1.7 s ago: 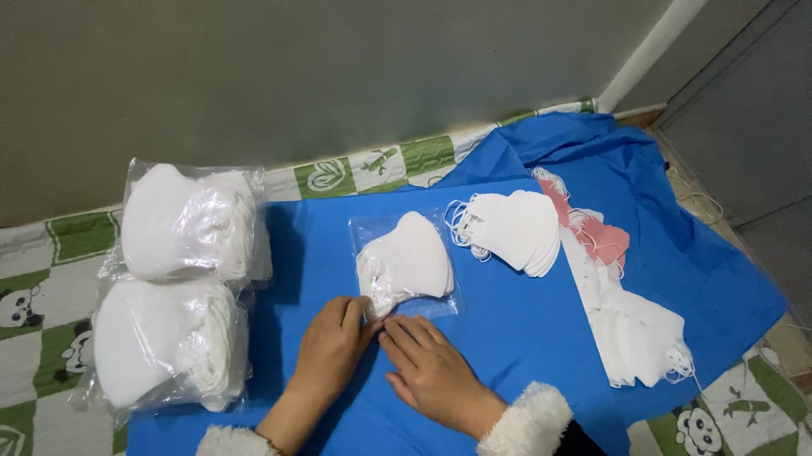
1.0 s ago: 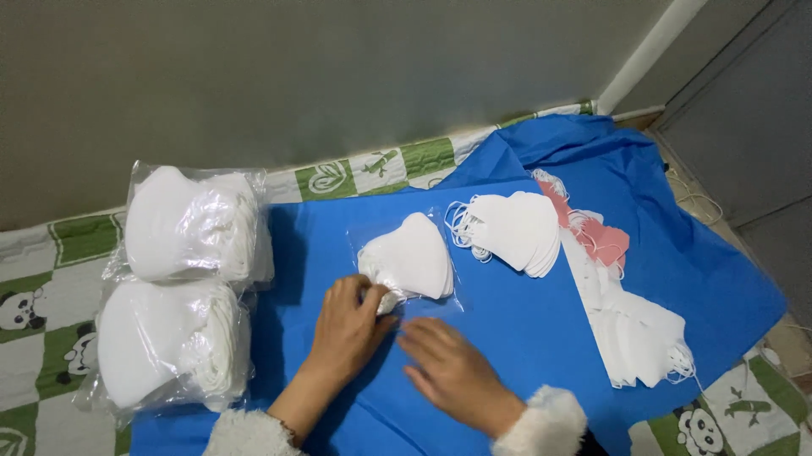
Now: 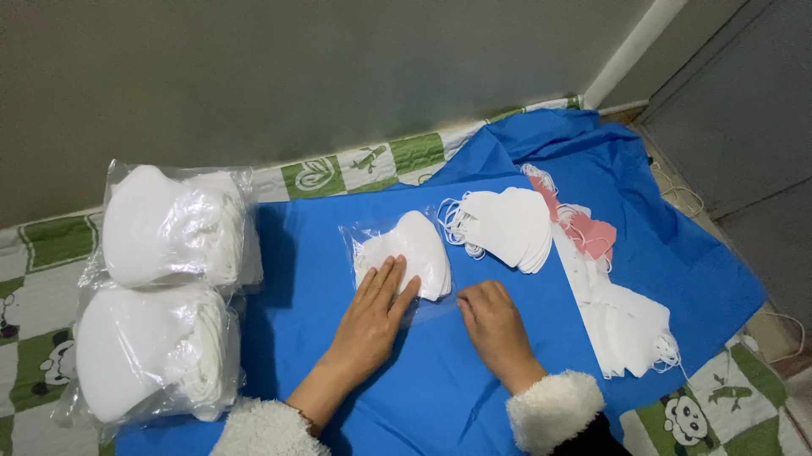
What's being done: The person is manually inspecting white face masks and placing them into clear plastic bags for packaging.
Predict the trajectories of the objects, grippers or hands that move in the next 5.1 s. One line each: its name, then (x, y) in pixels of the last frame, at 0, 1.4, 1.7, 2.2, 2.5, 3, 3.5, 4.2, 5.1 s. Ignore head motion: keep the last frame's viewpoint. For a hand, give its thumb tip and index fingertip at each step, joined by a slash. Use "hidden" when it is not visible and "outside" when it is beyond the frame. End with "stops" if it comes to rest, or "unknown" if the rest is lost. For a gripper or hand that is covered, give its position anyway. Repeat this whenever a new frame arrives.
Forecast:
clear plastic bag of white masks: (401, 260) (403, 265) (400, 266) (401, 264) (400, 265) (402, 262) (403, 262) (403, 281) (415, 329)
left hand: (398, 313)/(417, 277) (395, 350)/(399, 337) (379, 355)/(387, 334) (364, 326)/(364, 319) (357, 295)/(359, 307) (365, 288)/(359, 294) (370, 287)/(348, 277) (383, 301)/(367, 272) (402, 343)/(421, 325)
right hand: (461, 303)/(460, 299) (447, 326)/(446, 322) (446, 329)/(446, 326) (449, 314)/(441, 307) (445, 284)/(439, 285) (442, 285)/(441, 284) (440, 286)/(448, 265) (441, 300)/(441, 281) (450, 327)/(444, 298)

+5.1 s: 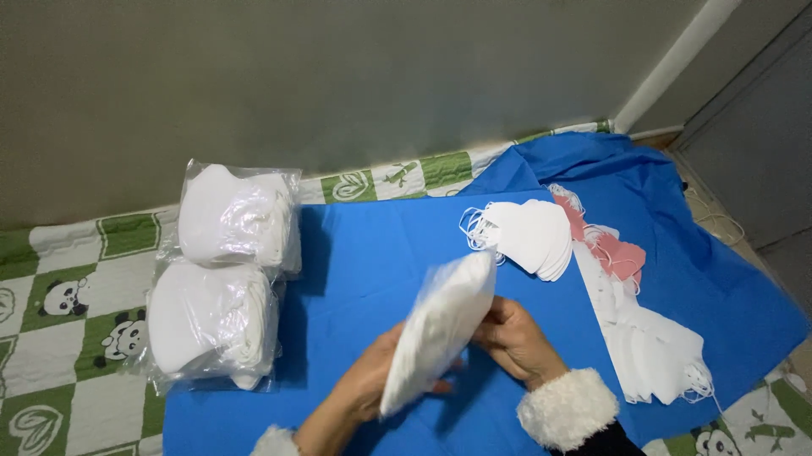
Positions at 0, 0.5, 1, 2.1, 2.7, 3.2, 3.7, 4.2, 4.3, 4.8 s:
clear plastic bag of white masks: (439, 329) (412, 360) (216, 208) (231, 216) stops
white face mask: hidden hidden hidden (529, 233) (528, 230) (518, 246) (436, 284) (419, 284) (419, 284) (414, 278)
left hand: (426, 336)/(445, 325) (368, 347)/(382, 330) (185, 220)/(195, 210) (431, 326)/(432, 298) (418, 321)/(425, 305) (421, 321)/(420, 294) (398, 299)/(400, 292) (369, 295)/(377, 287) (372, 295)/(377, 284) (382, 299)/(380, 279)
right hand: (472, 330)/(468, 303) (466, 348)/(460, 347) (485, 319)/(469, 309) (536, 254)/(559, 236) (530, 251)/(554, 232) (540, 260)/(553, 224) (463, 300)/(464, 268) (441, 300)/(438, 277) (446, 297)/(446, 276) (535, 256)/(560, 235)

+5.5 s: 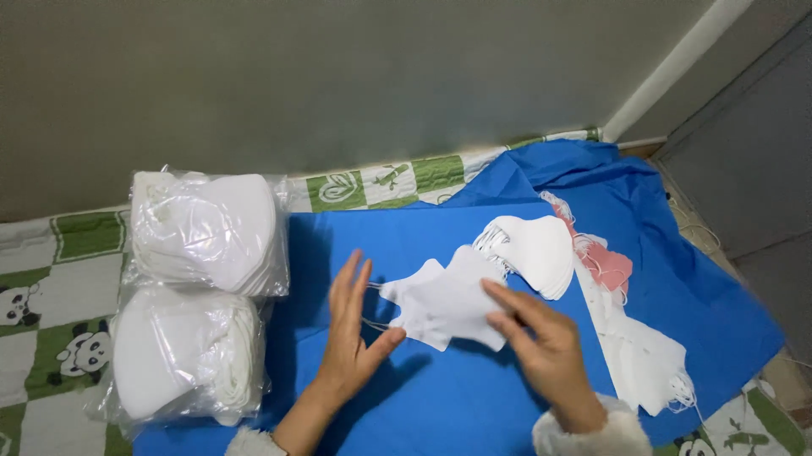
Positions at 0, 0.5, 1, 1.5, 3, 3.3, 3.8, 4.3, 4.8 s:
white face mask: (459, 300) (427, 301) (427, 306) (430, 300) hidden hidden hidden hidden hidden
white face mask: (538, 250) (538, 250) (538, 250) (545, 241) (438, 297) (428, 302) stops
left hand: (404, 328)/(374, 267) (369, 305)/(369, 293) (373, 305)/(369, 283) (374, 302)/(367, 283) (402, 322)/(401, 292) (369, 299)/(369, 283) (369, 308)/(379, 293) (384, 314)/(388, 279) (390, 314)/(396, 282)
right hand: (489, 320)/(487, 282) (454, 313)/(450, 283) (452, 314)/(452, 291) (524, 256)/(555, 236) (458, 310)/(453, 282) (452, 305)/(444, 285) (451, 306)/(452, 276) (448, 307)/(452, 274) (439, 313)/(452, 270)

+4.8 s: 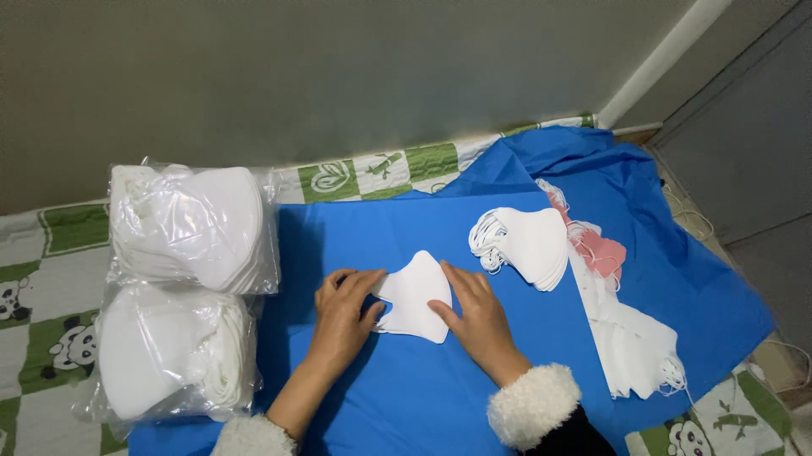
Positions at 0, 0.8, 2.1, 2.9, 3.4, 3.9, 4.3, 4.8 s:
white face mask: (535, 244) (539, 244) (476, 263) (421, 297) (420, 297) (421, 296) (421, 296) hidden
white face mask: hidden hidden hidden (537, 246) (537, 246) (539, 241) (537, 232) (433, 290)
left hand: (380, 306)/(386, 274) (386, 307)/(387, 272) (396, 304)/(365, 247) (374, 306)/(372, 284) (370, 299)/(372, 283) (375, 302)/(371, 276) (377, 301)/(371, 274) (394, 314)/(380, 268)
right hand: (430, 305)/(443, 260) (546, 257)/(572, 235) (504, 283)/(508, 261) (446, 313)/(445, 275) (441, 313)/(447, 273) (539, 260)/(578, 237) (543, 260)/(574, 224) (466, 308)/(479, 256)

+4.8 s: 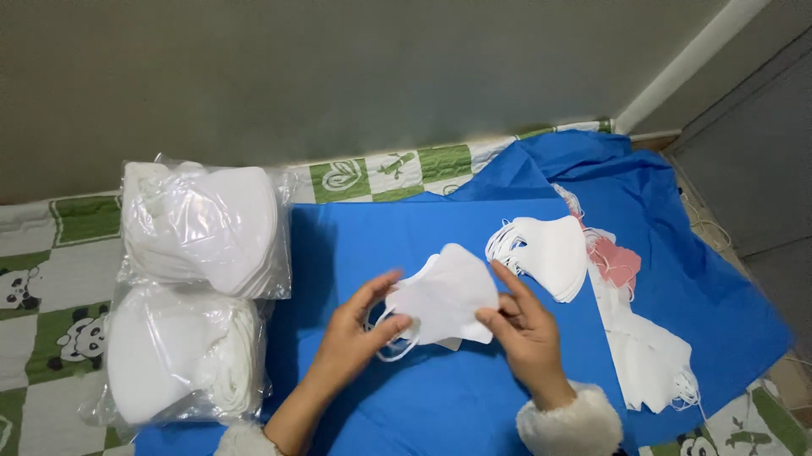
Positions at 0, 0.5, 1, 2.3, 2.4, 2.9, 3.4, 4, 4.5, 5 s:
white face mask: (448, 298) (431, 298) (430, 304) (432, 304) (432, 304) hidden hidden hidden hidden hidden
white face mask: (554, 253) (554, 253) (554, 253) (549, 244) (555, 241) (450, 303) (431, 303) stops
left hand: (407, 322)/(393, 273) (376, 303)/(376, 295) (385, 312)/(384, 287) (388, 313)/(387, 287) (390, 313)/(387, 286) (410, 321)/(386, 262) (380, 310)/(380, 299) (377, 311)/(384, 291) (386, 312)/(385, 283) (385, 309)/(384, 283)
right hand: (480, 317)/(495, 264) (454, 315)/(462, 266) (449, 324)/(471, 280) (554, 277)/(583, 240) (554, 279)/(587, 233) (484, 323)/(472, 288) (454, 316)/(449, 282) (452, 315)/(452, 283) (557, 276)/(591, 253) (552, 278)/(576, 254)

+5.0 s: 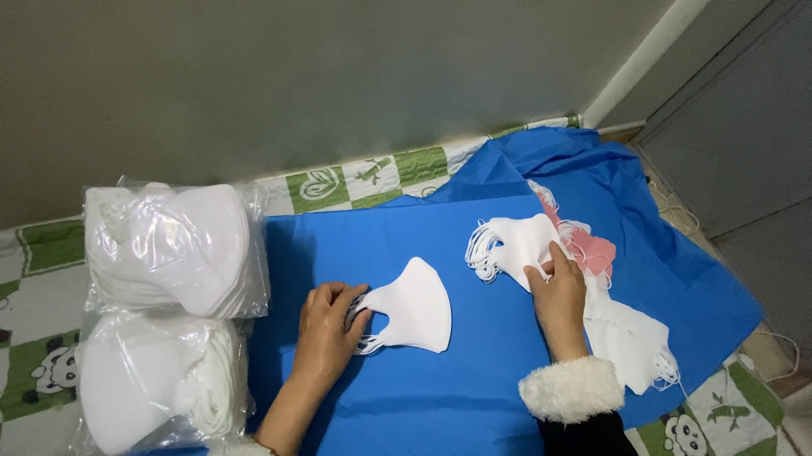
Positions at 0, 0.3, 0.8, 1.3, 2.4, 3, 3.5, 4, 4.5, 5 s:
white face mask: (528, 247) (524, 240) (429, 303) (410, 308) (417, 308) (417, 308) hidden hidden hidden hidden
white face mask: hidden hidden (529, 255) (529, 255) (532, 249) (533, 243) (431, 300) (416, 305) stops
left hand: (368, 315)/(364, 289) (369, 319)/(365, 285) (407, 344)/(369, 268) (361, 318)/(362, 298) (368, 320)/(364, 289) (369, 320)/(365, 289) (381, 331)/(376, 278) (363, 318)/(363, 298) (372, 322)/(373, 290) (371, 320)/(373, 292)
right hand: (529, 271)/(551, 246) (533, 268)/(547, 238) (464, 322)/(458, 293) (436, 317)/(429, 287) (527, 270)/(567, 240) (538, 272)/(542, 237) (470, 318)/(457, 288) (440, 318)/(435, 279) (438, 319)/(439, 286) (465, 301)/(468, 273)

